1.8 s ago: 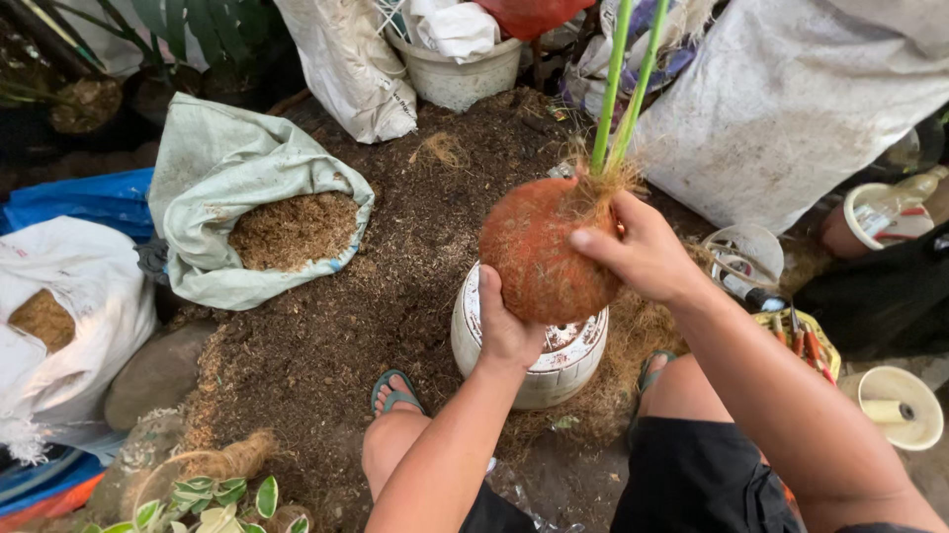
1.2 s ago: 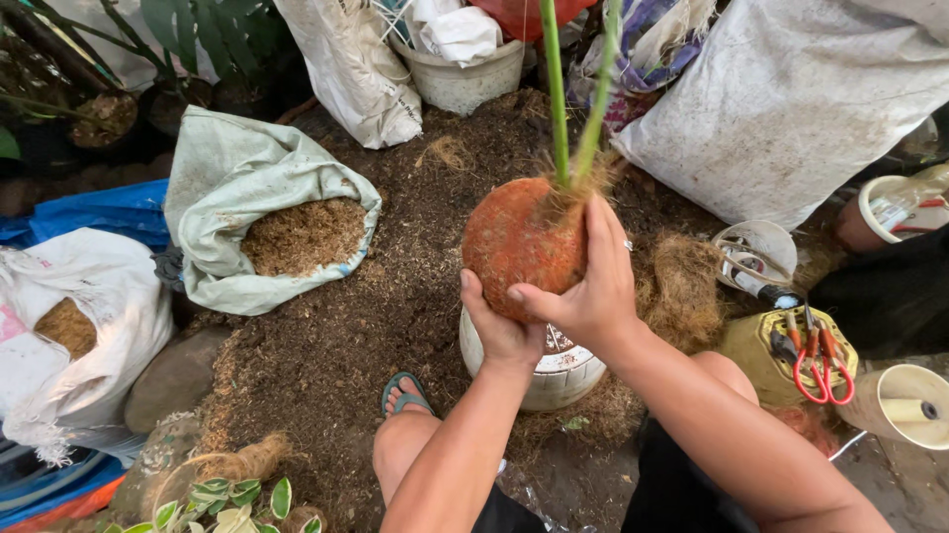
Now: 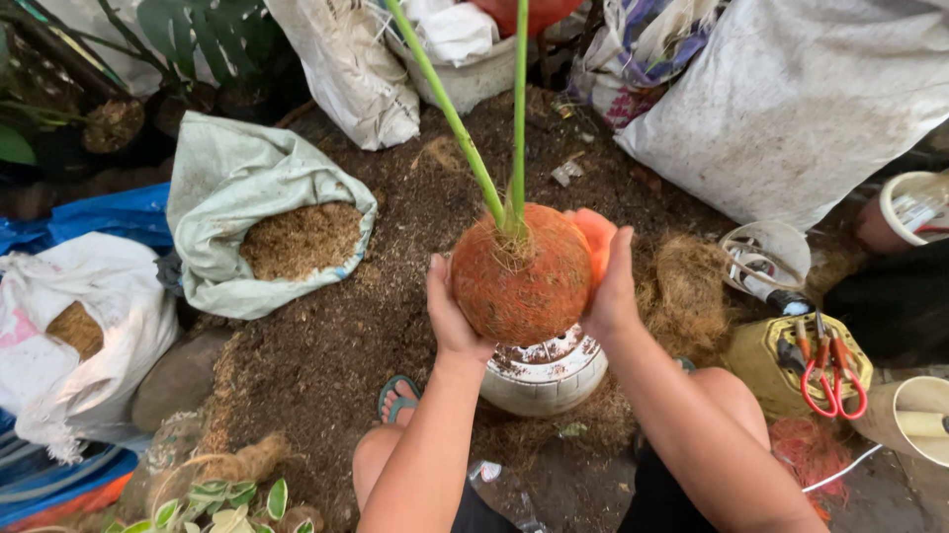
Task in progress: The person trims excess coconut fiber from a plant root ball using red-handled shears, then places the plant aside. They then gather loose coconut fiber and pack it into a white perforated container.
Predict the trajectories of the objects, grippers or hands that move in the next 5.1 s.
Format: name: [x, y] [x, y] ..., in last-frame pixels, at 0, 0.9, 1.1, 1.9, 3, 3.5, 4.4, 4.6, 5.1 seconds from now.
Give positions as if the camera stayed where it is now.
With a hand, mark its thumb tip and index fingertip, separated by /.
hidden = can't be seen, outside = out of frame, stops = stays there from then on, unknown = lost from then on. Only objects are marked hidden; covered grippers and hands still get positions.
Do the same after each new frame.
plant with round coconut-fiber root ball: [522, 272] [536, 275] [541, 277] [541, 303] [538, 316] [532, 320] [524, 320] stops
left hand: [436, 259]/[485, 235] [456, 268]/[510, 242] [456, 274]/[516, 245] [472, 259]/[524, 254] [547, 298]/[525, 263] [535, 300]/[515, 268] [518, 297]/[503, 271] stops
right hand: [631, 227]/[577, 214] [603, 226]/[563, 207] [609, 225]/[567, 206] [594, 229]/[547, 236] [583, 294]/[563, 288] [663, 280]/[659, 275] [804, 354]/[814, 366] [779, 350]/[795, 363] [811, 394]/[837, 382]

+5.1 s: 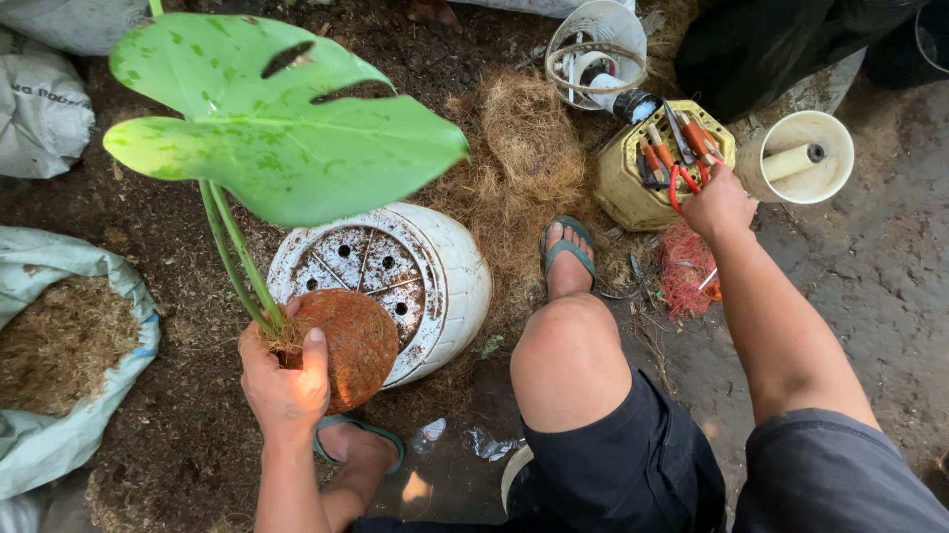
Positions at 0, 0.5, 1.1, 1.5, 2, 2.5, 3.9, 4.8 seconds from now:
plant with round coconut-fiber root ball: [340, 346] [351, 341] [336, 365] [334, 372] [350, 356] [360, 345] [369, 332] [355, 313]
red-handled shears: [688, 160] [710, 203] [733, 294] [453, 389] [443, 397] [413, 414] [424, 337] [449, 251]
left hand: [313, 333]/[275, 311] [337, 322]/[305, 302] [307, 314]/[300, 300] [284, 330]/[279, 301] [317, 310]/[318, 308] [304, 319]/[306, 317] [275, 296]/[278, 293] [198, 372]/[264, 325]
right hand: [693, 200]/[713, 172] [703, 212]/[727, 219] [690, 319]/[700, 299] [457, 386]/[442, 422] [445, 400]/[435, 428] [413, 394]/[403, 449] [387, 333]/[422, 298] [411, 252]/[388, 249]

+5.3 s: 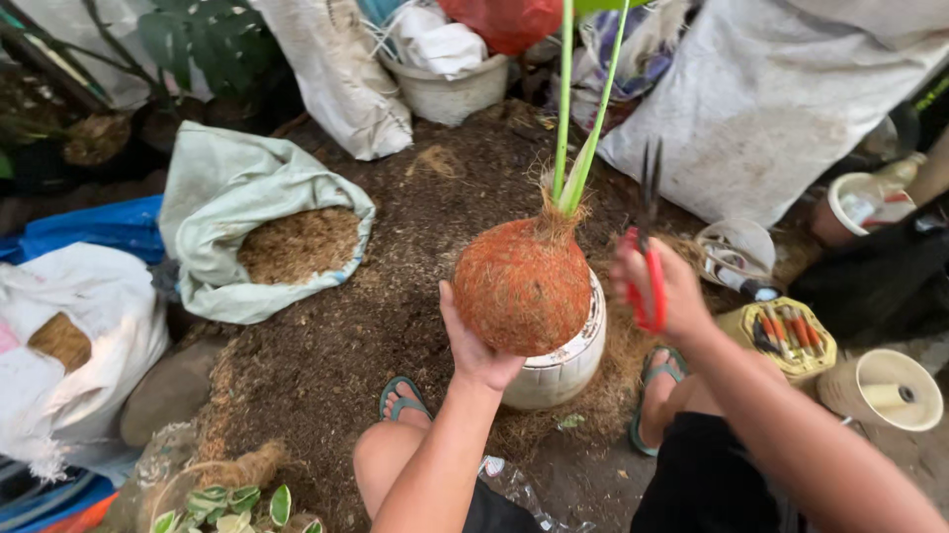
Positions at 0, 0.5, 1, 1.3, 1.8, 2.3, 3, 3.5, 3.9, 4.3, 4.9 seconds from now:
plant with round coconut-fiber root ball: [522, 286] [496, 288] [501, 284] [500, 285] [490, 279] [494, 279] [494, 273] [504, 282] [488, 276] [493, 281] [495, 282]
red-handled shears: [644, 255] [661, 252] [644, 261] [647, 264] [646, 256] [628, 249] [598, 277] [593, 265] [626, 283] [635, 265] [622, 273]
left hand: [440, 282]/[502, 255] [416, 296]/[467, 264] [431, 304]/[469, 268] [441, 318]/[457, 273] [455, 330]/[425, 269] [464, 330]/[422, 270] [485, 332]/[412, 283] [438, 297]/[469, 271] [435, 289]/[447, 268] [441, 291]/[451, 268] [444, 291]/[451, 271]
right hand: [629, 254]/[621, 254] [644, 288]/[679, 237] [627, 299]/[661, 250] [628, 299]/[666, 257] [627, 294]/[670, 248] [605, 289]/[649, 232] [587, 267]/[560, 269] [566, 287]/[568, 263] [617, 313]/[628, 273] [617, 290]/[635, 265] [607, 299]/[629, 274]

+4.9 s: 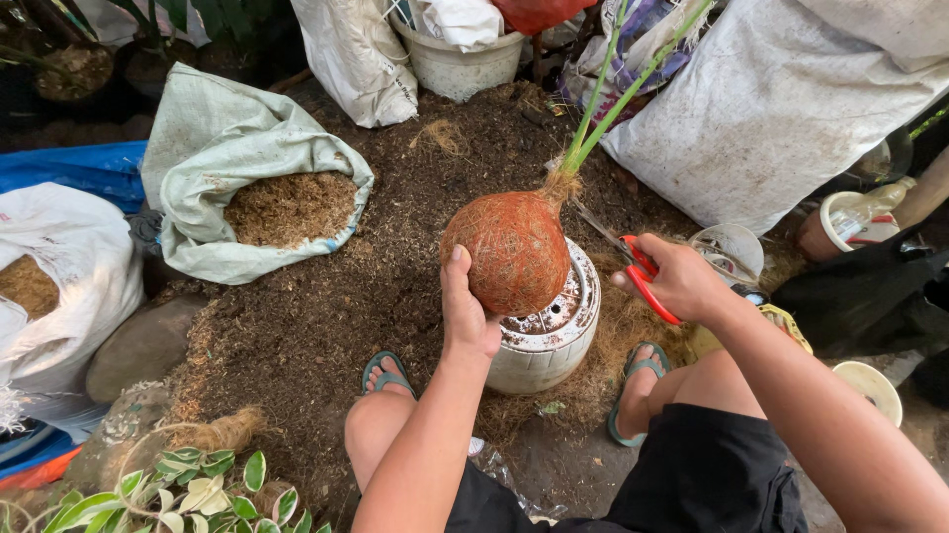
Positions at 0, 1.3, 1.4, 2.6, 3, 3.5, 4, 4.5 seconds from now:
left hand: [459, 253]/[461, 238] [471, 263]/[453, 240] [477, 265]/[448, 240] [477, 273]/[437, 237] [480, 275]/[430, 241] [461, 267]/[444, 237] [454, 262]/[471, 240] [461, 264]/[461, 238]
right hand: [613, 281]/[635, 261] [614, 276]/[650, 245] [611, 277]/[653, 253] [606, 272]/[653, 248] [607, 269]/[658, 252] [633, 283]/[636, 273] [623, 295]/[647, 270] [626, 292]/[649, 265]

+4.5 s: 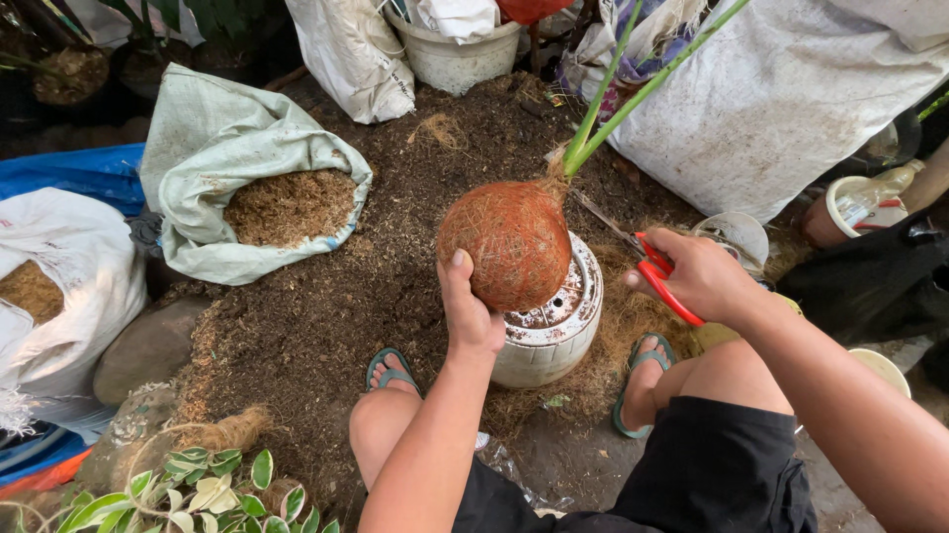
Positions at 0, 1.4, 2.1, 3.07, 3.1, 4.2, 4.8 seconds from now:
plant with round coconut-fiber root ball: [504, 244] [485, 233] [505, 240] [510, 245] [511, 246] [514, 254] [514, 255]
red-handled shears: [641, 253] [635, 235] [594, 274] [652, 268] [653, 265] [639, 254] [659, 236]
left hand: [459, 258]/[460, 231] [481, 276]/[412, 238] [504, 287]/[431, 247] [450, 253]/[478, 231] [450, 253]/[478, 231] [446, 254]/[487, 232] [443, 253]/[490, 231]
right hand: [627, 283]/[652, 254] [607, 260]/[666, 251] [584, 261]/[549, 261] [633, 293]/[659, 275] [635, 292]/[666, 272] [618, 282]/[648, 247] [632, 263]/[669, 220]

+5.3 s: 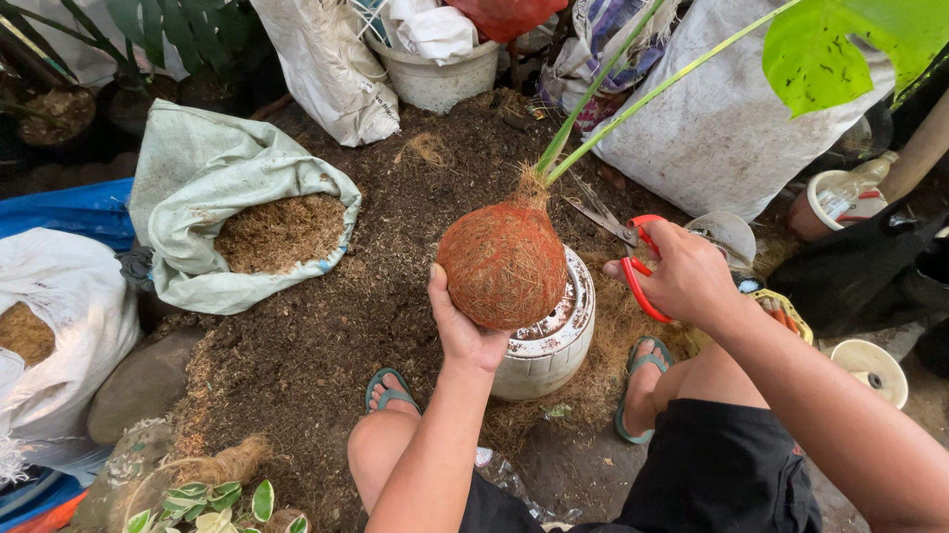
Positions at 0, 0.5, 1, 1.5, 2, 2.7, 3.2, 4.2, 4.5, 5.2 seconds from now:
left hand: [430, 267]/[477, 243] [434, 268]/[479, 246] [433, 268]/[477, 245] [432, 268]/[476, 245] [434, 269]/[476, 245] [441, 269]/[475, 247] [447, 270]/[480, 248] [462, 286]/[452, 246] [460, 288]/[451, 248] [439, 278]/[467, 248]
right hand: [610, 271]/[641, 228] [608, 270]/[641, 229] [608, 270]/[639, 228] [606, 274]/[639, 231] [605, 271]/[641, 229] [624, 274]/[657, 235] [616, 276]/[651, 240] [610, 277]/[646, 232] [608, 274]/[640, 236] [616, 289]/[649, 270]

